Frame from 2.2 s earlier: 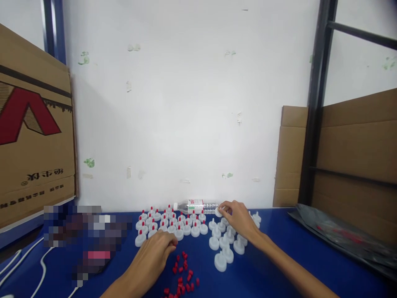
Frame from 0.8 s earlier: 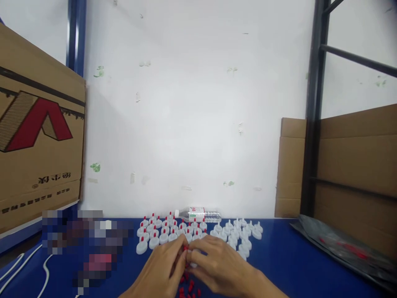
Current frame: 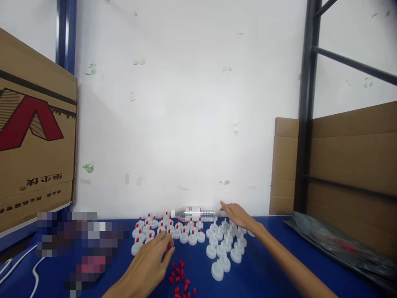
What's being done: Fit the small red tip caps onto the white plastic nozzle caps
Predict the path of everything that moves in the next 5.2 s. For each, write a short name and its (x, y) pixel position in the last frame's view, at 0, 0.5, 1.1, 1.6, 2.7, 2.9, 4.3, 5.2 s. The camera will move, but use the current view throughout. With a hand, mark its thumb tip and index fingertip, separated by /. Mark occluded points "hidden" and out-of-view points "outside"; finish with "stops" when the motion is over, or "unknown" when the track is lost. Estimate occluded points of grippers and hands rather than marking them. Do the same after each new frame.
white plastic nozzle cap: hidden hidden hidden hidden hidden hidden (163, 233) (188, 253)
left hand: (172, 247)/(172, 255) (174, 261)/(180, 258) (138, 229)/(138, 225) (185, 256)/(184, 256) (174, 247)/(173, 251) (174, 249)/(177, 253) (168, 239)/(170, 245) (178, 251)/(181, 258)
right hand: (219, 209)/(219, 204) (219, 215)/(219, 209) (200, 234)/(201, 245) (186, 268)/(186, 261) (229, 211)/(229, 217) (225, 220)/(225, 213) unknown

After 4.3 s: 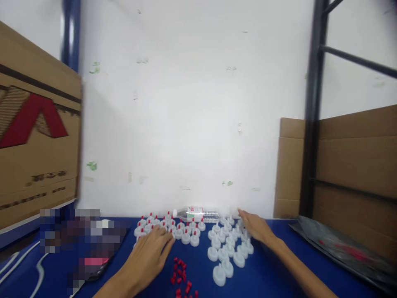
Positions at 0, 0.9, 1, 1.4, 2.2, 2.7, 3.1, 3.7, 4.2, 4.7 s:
white plastic nozzle cap: (166, 233) (192, 254) (198, 259) (233, 208) (260, 224) hidden hidden hidden hidden hidden
white plastic nozzle cap: hidden hidden hidden hidden hidden (154, 240) (165, 234) (226, 213) (242, 217) (241, 231)
left hand: (171, 238)/(173, 245) (182, 252)/(184, 258) (187, 261)/(192, 266) (174, 229)/(167, 249) (173, 246)/(173, 255) (153, 232)/(152, 231) (167, 233)/(167, 239) (180, 238)/(179, 251) (176, 245)/(180, 243) (175, 248)/(178, 248)

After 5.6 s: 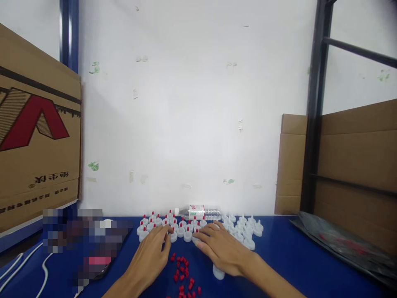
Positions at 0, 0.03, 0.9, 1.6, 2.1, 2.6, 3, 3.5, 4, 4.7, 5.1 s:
white plastic nozzle cap: hidden hidden (197, 255) (253, 207) (247, 214) (255, 256) (254, 255) (249, 253) stops
white plastic nozzle cap: hidden hidden hidden hidden hidden hidden (158, 230) (164, 242) (198, 251) (229, 212) (253, 213)
left hand: (168, 233)/(173, 234) (169, 233)/(173, 234) (188, 252)/(188, 260) (175, 239)/(175, 249) (168, 243)/(173, 246) (169, 247)/(174, 248) (158, 229)/(162, 221) (162, 239)/(166, 235) (193, 250)/(190, 254) (167, 235)/(165, 245) (163, 244)/(167, 249)
right hand: (198, 244)/(191, 238) (197, 244)/(191, 239) (193, 269)/(200, 271) (247, 204)/(245, 206) (239, 215)/(240, 217) (252, 255)/(252, 245) (256, 257)/(251, 250) (235, 210)/(234, 213) (196, 263)/(190, 243) (231, 213)/(226, 206) (249, 209)/(250, 209)

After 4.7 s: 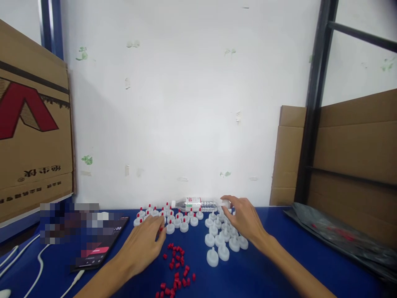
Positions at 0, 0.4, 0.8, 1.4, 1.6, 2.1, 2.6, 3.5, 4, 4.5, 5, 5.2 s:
white plastic nozzle cap: (225, 204) (249, 204) (251, 217) hidden hidden hidden hidden hidden hidden hidden hidden hidden
white plastic nozzle cap: (170, 228) (170, 228) (170, 228) (171, 235) (172, 228) (193, 245) (228, 204) hidden hidden hidden hidden hidden
white plastic nozzle cap: hidden hidden hidden hidden hidden hidden hidden hidden hidden (178, 228) (180, 238) (182, 236)
left hand: (163, 226)/(161, 236) (159, 235)/(163, 239) (167, 235)/(170, 231) (170, 229)/(174, 224) (171, 227)/(173, 229) (190, 240)/(185, 257) (170, 235)/(169, 243) (175, 251)/(175, 257) (173, 237)/(173, 248) (165, 226)/(170, 227) (177, 236)/(179, 235) (173, 232)/(179, 234)
right hand: (227, 204)/(222, 198) (245, 201)/(246, 201) (247, 215)/(250, 213) (221, 208)/(221, 216) (207, 224)/(203, 222) (189, 250)/(189, 246) (224, 203)/(224, 203) (207, 221)/(204, 228) (207, 221)/(203, 225) (177, 231)/(181, 234) (179, 252)/(178, 235) (180, 246)/(182, 236)

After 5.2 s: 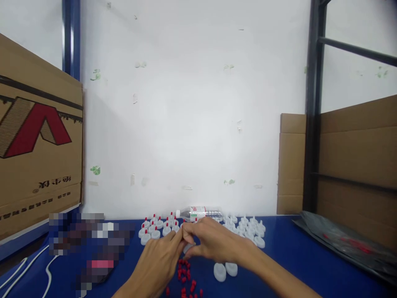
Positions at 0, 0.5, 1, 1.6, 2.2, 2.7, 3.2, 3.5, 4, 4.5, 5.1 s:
white plastic nozzle cap: (189, 248) (192, 233) (199, 235) (192, 241) (198, 243) stops
white plastic nozzle cap: hidden hidden hidden hidden hidden (193, 230) (187, 240) (183, 241) (209, 215) hidden hidden
left hand: (179, 243)/(185, 246) (175, 228)/(172, 248) (167, 231)/(165, 246) (169, 247)/(172, 249) (167, 252)/(171, 255) (176, 236)/(178, 236) (174, 245)/(183, 244) (175, 240)/(181, 250) (176, 229)/(169, 247) (167, 252)/(173, 250) (170, 256)/(172, 258)
right hand: (187, 259)/(189, 247) (198, 236)/(196, 246) (195, 252)/(193, 240) (191, 245)/(189, 241) (198, 230)/(202, 240) (192, 236)/(190, 227) (187, 252)/(184, 241) (189, 247)/(183, 248) (208, 211)/(203, 213) (200, 228)/(204, 236) (202, 224)/(211, 237)

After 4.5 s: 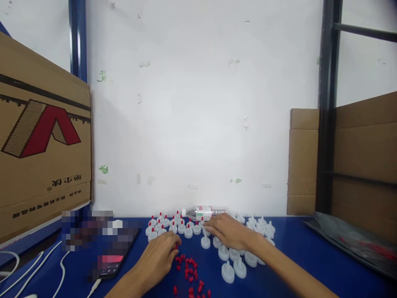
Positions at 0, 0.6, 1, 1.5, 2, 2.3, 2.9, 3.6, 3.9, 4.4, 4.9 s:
white plastic nozzle cap: hidden hidden hidden hidden (200, 239) (190, 236) (213, 226) hidden hidden hidden hidden
white plastic nozzle cap: hidden hidden hidden hidden hidden hidden hidden hidden (201, 228) (191, 240) (205, 217)
left hand: (173, 250)/(179, 248) (177, 254)/(178, 257) (176, 236)/(174, 251) (177, 237)/(173, 253) (186, 237)/(187, 235) (186, 238)/(184, 255) (170, 244)/(174, 248) (174, 243)/(176, 252) (175, 232)/(180, 236) (183, 242)/(187, 247) (180, 222)/(174, 244)
right hand: (206, 227)/(211, 236) (208, 223)/(217, 237) (207, 224)/(217, 238) (206, 224)/(211, 236) (196, 249)/(196, 243) (198, 242)/(198, 249) (209, 218)/(216, 231) (195, 234)/(192, 235) (194, 231)/(195, 229) (190, 253)/(188, 243) (205, 218)/(201, 219)

